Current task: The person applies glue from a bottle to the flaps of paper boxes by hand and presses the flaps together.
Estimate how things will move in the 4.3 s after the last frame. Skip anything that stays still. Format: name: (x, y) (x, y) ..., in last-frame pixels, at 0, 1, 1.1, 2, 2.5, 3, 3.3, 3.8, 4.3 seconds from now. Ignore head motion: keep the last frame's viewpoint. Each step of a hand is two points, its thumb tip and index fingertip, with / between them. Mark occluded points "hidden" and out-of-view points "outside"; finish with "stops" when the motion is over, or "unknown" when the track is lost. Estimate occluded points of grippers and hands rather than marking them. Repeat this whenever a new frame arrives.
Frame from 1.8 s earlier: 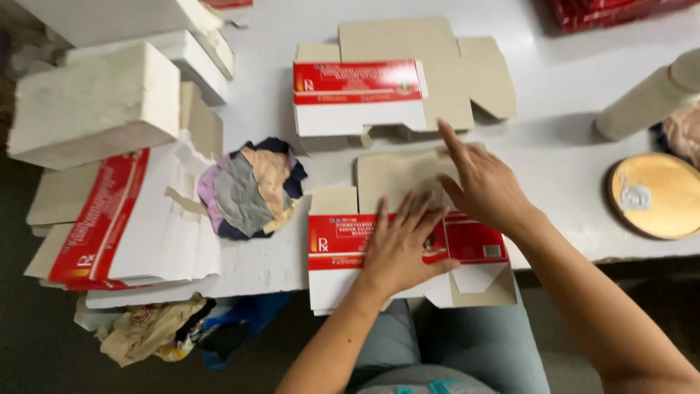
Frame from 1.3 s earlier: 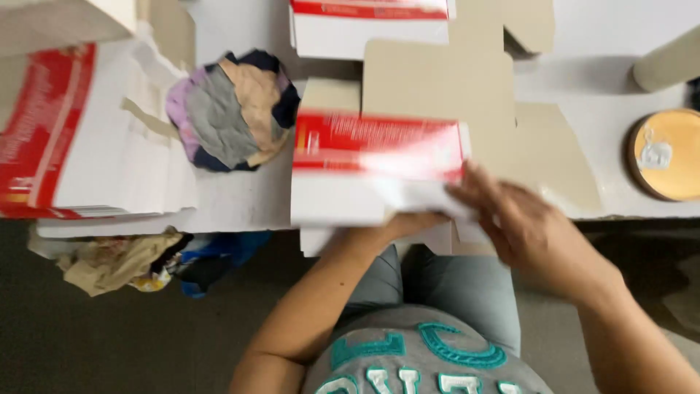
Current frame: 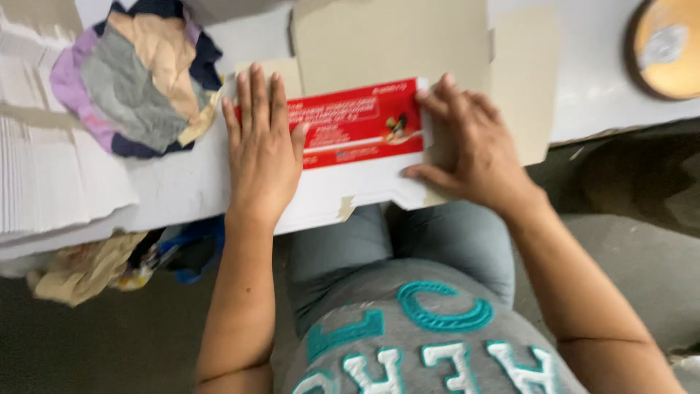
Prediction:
red and white flat carton: (388, 107) (377, 122) (377, 122) (377, 122) (377, 122) (369, 120) (360, 117) stops
left hand: (304, 123)/(273, 76) (402, 105)/(389, 85) (405, 104)/(393, 85) (397, 105)/(386, 89) (397, 105)/(386, 89) (391, 103)/(387, 86) (393, 102)/(387, 84) (415, 113)/(390, 81) (426, 146)/(411, 78)
right hand: (406, 178)/(443, 84) (602, 100)/(647, 66) (601, 99)/(642, 63) (433, 154)/(408, 123) (442, 184)/(415, 151) (519, 144)/(580, 70) (429, 126)/(435, 70) (393, 184)/(432, 69) (395, 177)/(433, 47)

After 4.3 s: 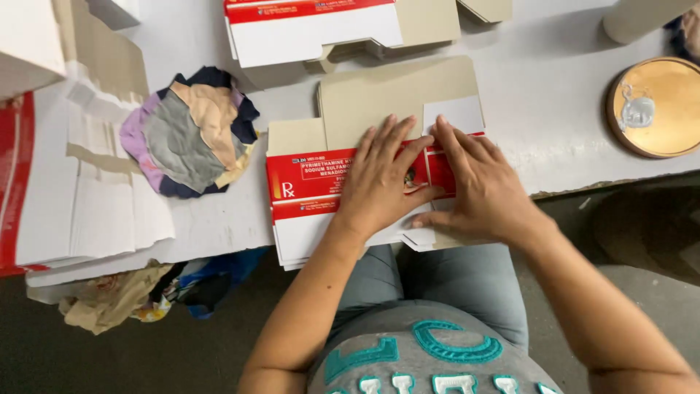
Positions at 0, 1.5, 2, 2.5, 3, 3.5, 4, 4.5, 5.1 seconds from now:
red and white flat carton: (366, 20) (407, 156) (396, 165) (402, 161) stops
left hand: (442, 194)/(429, 135) (318, 152)/(311, 121) (410, 151)/(407, 131) (424, 154)/(411, 135) (428, 151)/(418, 134) (427, 154)/(417, 134) (424, 152)/(414, 133) (423, 151)/(412, 134) (418, 150)/(412, 136)
right hand: (413, 220)/(449, 112) (429, 210)/(454, 135) (418, 216)/(447, 139) (616, 152)/(658, 118) (600, 149)/(625, 127) (455, 170)/(436, 143) (459, 196)/(436, 169) (461, 220)/(437, 195) (549, 181)/(576, 140)

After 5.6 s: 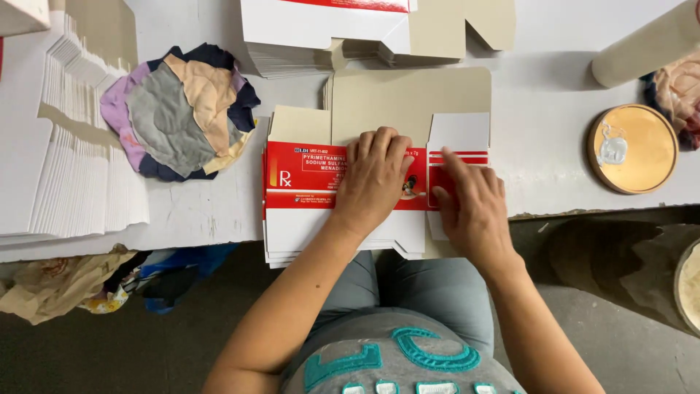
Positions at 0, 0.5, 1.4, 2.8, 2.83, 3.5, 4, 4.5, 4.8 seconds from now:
red and white flat carton: (377, 20) (377, 20) (377, 20) (377, 20) (386, 6) (395, 162) (396, 165) (390, 173) (389, 169)
left hand: (413, 160)/(407, 144) (426, 171)/(404, 140) (424, 169)/(411, 132) (424, 210)/(416, 150) (424, 210)/(416, 150) (359, 170)/(345, 134) (310, 160)/(305, 129) (409, 156)/(404, 137) (411, 159)/(403, 143)
right hand: (438, 188)/(452, 147) (405, 216)/(447, 140) (422, 199)/(450, 135) (413, 74)/outside (411, 72)/outside (429, 202)/(445, 149) (414, 212)/(450, 148) (424, 219)/(462, 156) (587, 174)/(631, 143)

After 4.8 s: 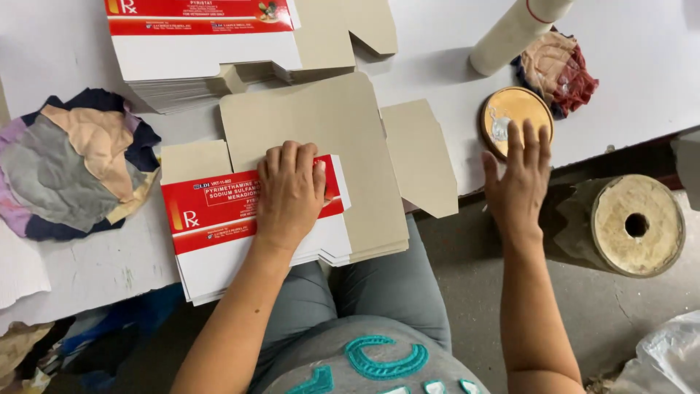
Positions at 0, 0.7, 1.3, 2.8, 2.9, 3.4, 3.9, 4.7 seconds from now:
red and white flat carton: (304, 184) (304, 184) (304, 184) (291, 179) stops
left hand: (324, 167)/(313, 152) (331, 164)/(320, 150) (329, 164)/(319, 155) (323, 159)/(316, 152) (324, 159)/(318, 151) (330, 159)/(316, 146) (330, 158)/(315, 146) (136, 146)/(92, 112)
right hand: (486, 155)/(513, 123) (393, 193)/(402, 149) (329, 196)/(330, 153) (359, 187)/(359, 143) (358, 184)/(349, 145) (328, 235)/(352, 136) (329, 230)/(353, 135) (342, 198)/(352, 140)

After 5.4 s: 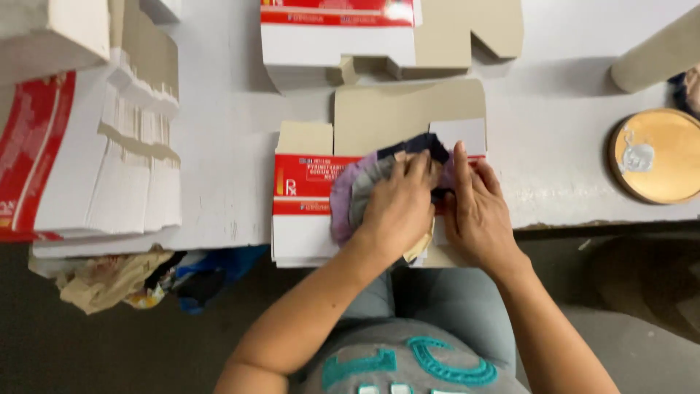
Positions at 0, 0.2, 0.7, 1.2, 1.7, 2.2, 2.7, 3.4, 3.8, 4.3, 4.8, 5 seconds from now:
red and white flat carton: (388, 22) (388, 22) (388, 22) (388, 22) (388, 22) (388, 22) (388, 22) (388, 22) outside (408, 146) (375, 182) (377, 185)
round grey, peach and purple patchwork rag: (388, 197) (387, 202) (364, 269) (233, 160) stops
left hand: (427, 201)/(434, 161) (426, 204)/(431, 182) (379, 250)/(406, 236) (344, 172)/(333, 141) (342, 169)/(316, 134) (341, 166)/(314, 133) (340, 169)/(315, 137) (430, 208)/(422, 155) (438, 210)/(430, 154) (427, 190)/(417, 133) (269, 156)/(264, 127) (312, 169)/(303, 139)
right hand: (452, 195)/(463, 143) (454, 197)/(462, 146) (436, 195)/(452, 148) (407, 222)/(447, 142) (405, 222)/(443, 143) (407, 220)/(441, 144) (402, 238)/(443, 147) (415, 241)/(457, 140) (411, 79)/(405, 14) (446, 198)/(426, 149) (416, 217)/(439, 160) (412, 227)/(431, 166)

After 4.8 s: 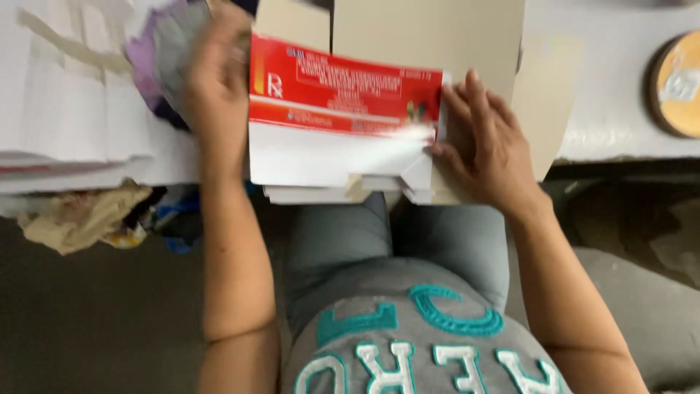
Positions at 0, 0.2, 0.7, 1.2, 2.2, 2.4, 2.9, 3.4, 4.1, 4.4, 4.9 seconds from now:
red and white flat carton: (399, 93) (401, 101) (407, 102) (394, 110) (407, 100) stops
left hand: (247, 60)/(236, 15) (304, 81)/(292, 38) (339, 105)/(318, 53) (396, 97)/(399, 63) (440, 84)/(427, 69) (438, 81)/(426, 67) (435, 85)/(423, 71) (430, 85)/(420, 71) stops
right hand: (429, 150)/(471, 74) (422, 161)/(459, 82) (426, 169)/(476, 78) (413, 172)/(464, 82) (662, 102)/outside (596, 104)/(633, 65) (466, 119)/(449, 82) (465, 149)/(445, 119) (469, 124)/(446, 80) (465, 159)/(441, 121) (467, 186)/(441, 156)

